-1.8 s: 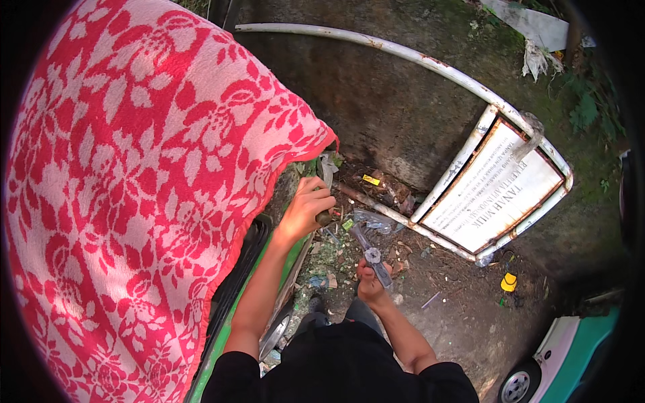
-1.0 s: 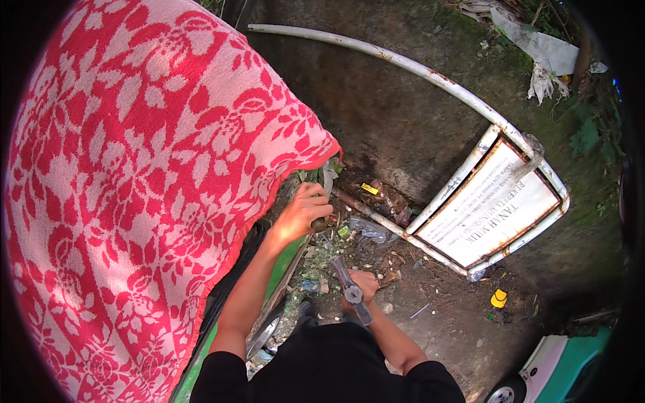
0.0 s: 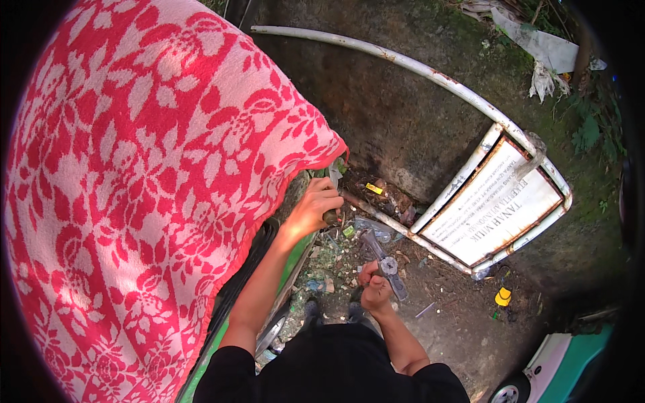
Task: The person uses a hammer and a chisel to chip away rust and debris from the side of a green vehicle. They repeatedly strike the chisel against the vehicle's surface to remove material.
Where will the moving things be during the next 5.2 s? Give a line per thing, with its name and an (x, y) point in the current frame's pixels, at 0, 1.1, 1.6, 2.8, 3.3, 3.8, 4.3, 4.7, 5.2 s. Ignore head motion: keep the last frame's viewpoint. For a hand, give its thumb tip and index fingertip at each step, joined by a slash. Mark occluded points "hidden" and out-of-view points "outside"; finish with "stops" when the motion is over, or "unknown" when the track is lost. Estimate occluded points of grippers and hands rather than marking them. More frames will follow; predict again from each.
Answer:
metal hammer: (387, 267) (322, 266) (307, 257) (310, 266) (332, 282) (346, 272) (347, 269) (352, 273) (336, 256)
chisel with brown handle: (330, 216) (315, 224) (306, 220) (309, 222) (318, 228) (324, 227) (327, 225) (330, 222) (326, 218)
left hand: (337, 214)/(333, 209) (326, 223)/(320, 216) (319, 220)/(311, 213) (320, 221)/(313, 217) (326, 223)/(321, 219) (332, 221)/(326, 218) (336, 220)/(330, 216) (333, 221)/(333, 214) (331, 223)/(329, 214)
right hand: (365, 278)/(362, 279) (328, 282)/(346, 276) (319, 283)/(341, 276) (310, 274)/(330, 278) (326, 286)/(338, 290) (345, 279)/(353, 284) (350, 274)/(359, 277) (355, 276)/(360, 276) (342, 265)/(355, 267)

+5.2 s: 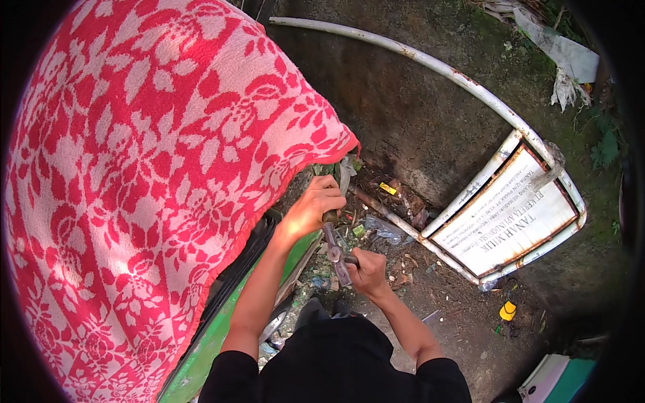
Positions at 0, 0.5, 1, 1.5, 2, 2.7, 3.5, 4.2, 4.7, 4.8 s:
metal hammer: (337, 255) (339, 301) (325, 305) (320, 300) (329, 285) (330, 308) (336, 272) (372, 292) (391, 292) (366, 266)
chisel with brown handle: (330, 215) (318, 223) (310, 221) (312, 220) (319, 221) (315, 221) (313, 223) (327, 215) (330, 210) (333, 208)
left hand: (334, 220)/(332, 211) (325, 224)/(325, 215) (323, 220)/(315, 214) (324, 220)/(316, 215) (330, 220)/(324, 215) (327, 220)/(322, 214) (327, 214)/(320, 216) (333, 215)/(329, 208) (337, 211)/(334, 204) (337, 210)/(333, 203)
right hand: (341, 266)/(356, 269) (334, 277)/(356, 269) (328, 279)/(353, 269) (324, 287)/(350, 279) (331, 289)/(351, 285) (335, 285)/(350, 277) (345, 275)/(355, 272) (354, 275)/(359, 269) (364, 271)/(365, 266) (358, 259)/(363, 256)

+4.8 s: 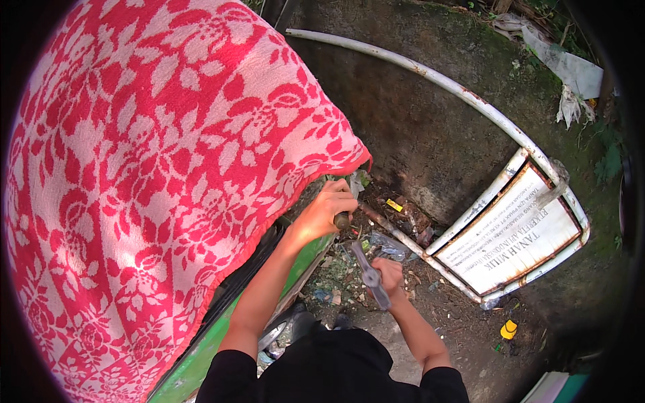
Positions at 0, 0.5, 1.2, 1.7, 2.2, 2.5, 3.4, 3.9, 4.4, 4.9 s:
metal hammer: (371, 277) (331, 308) (326, 264) (346, 283) (351, 279) (348, 277) (339, 316) (364, 270) (353, 310) (357, 280)
chisel with brown handle: (342, 220) (322, 224) (320, 221) (336, 225) (335, 234) (333, 235) (331, 236) (343, 233) (338, 234) (332, 230)
left hand: (345, 221)/(342, 214) (334, 229)/(327, 218) (333, 223)/(325, 219) (342, 227)/(340, 221) (342, 231)/(341, 225) (341, 232)/(340, 226) (341, 231)/(337, 227) (343, 231)/(348, 224) (341, 233)/(344, 225) (339, 231)/(340, 225)
right hand: (364, 270)/(368, 268) (333, 280)/(351, 276) (337, 283)/(355, 279) (353, 285)/(368, 283) (356, 285)/(364, 287) (352, 284)/(360, 286) (345, 295)/(361, 288) (364, 279)/(371, 285) (352, 290)/(363, 287) (359, 287)/(365, 286)

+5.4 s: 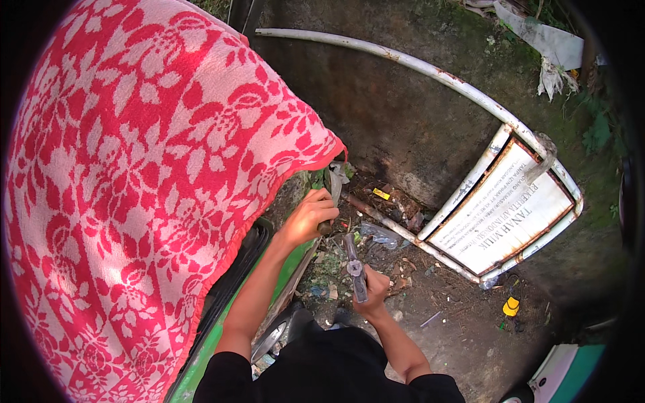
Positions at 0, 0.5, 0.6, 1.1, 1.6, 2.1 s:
metal hammer: (355, 268) (351, 268) (346, 289) (368, 297) (354, 346) (332, 300)
chisel with brown handle: (324, 228) (318, 230) (318, 233) (317, 226) (309, 224) (311, 225)
left hand: (329, 225)/(326, 219) (322, 229)/(325, 221) (322, 229)/(324, 222) (324, 225)/(321, 218) (321, 220)/(313, 216) (322, 223)/(313, 219)
right hand: (353, 273)/(358, 278) (351, 278)/(354, 282) (349, 290)/(353, 289) (361, 293)/(363, 287) (337, 305)/(348, 291) (333, 281)/(347, 278)

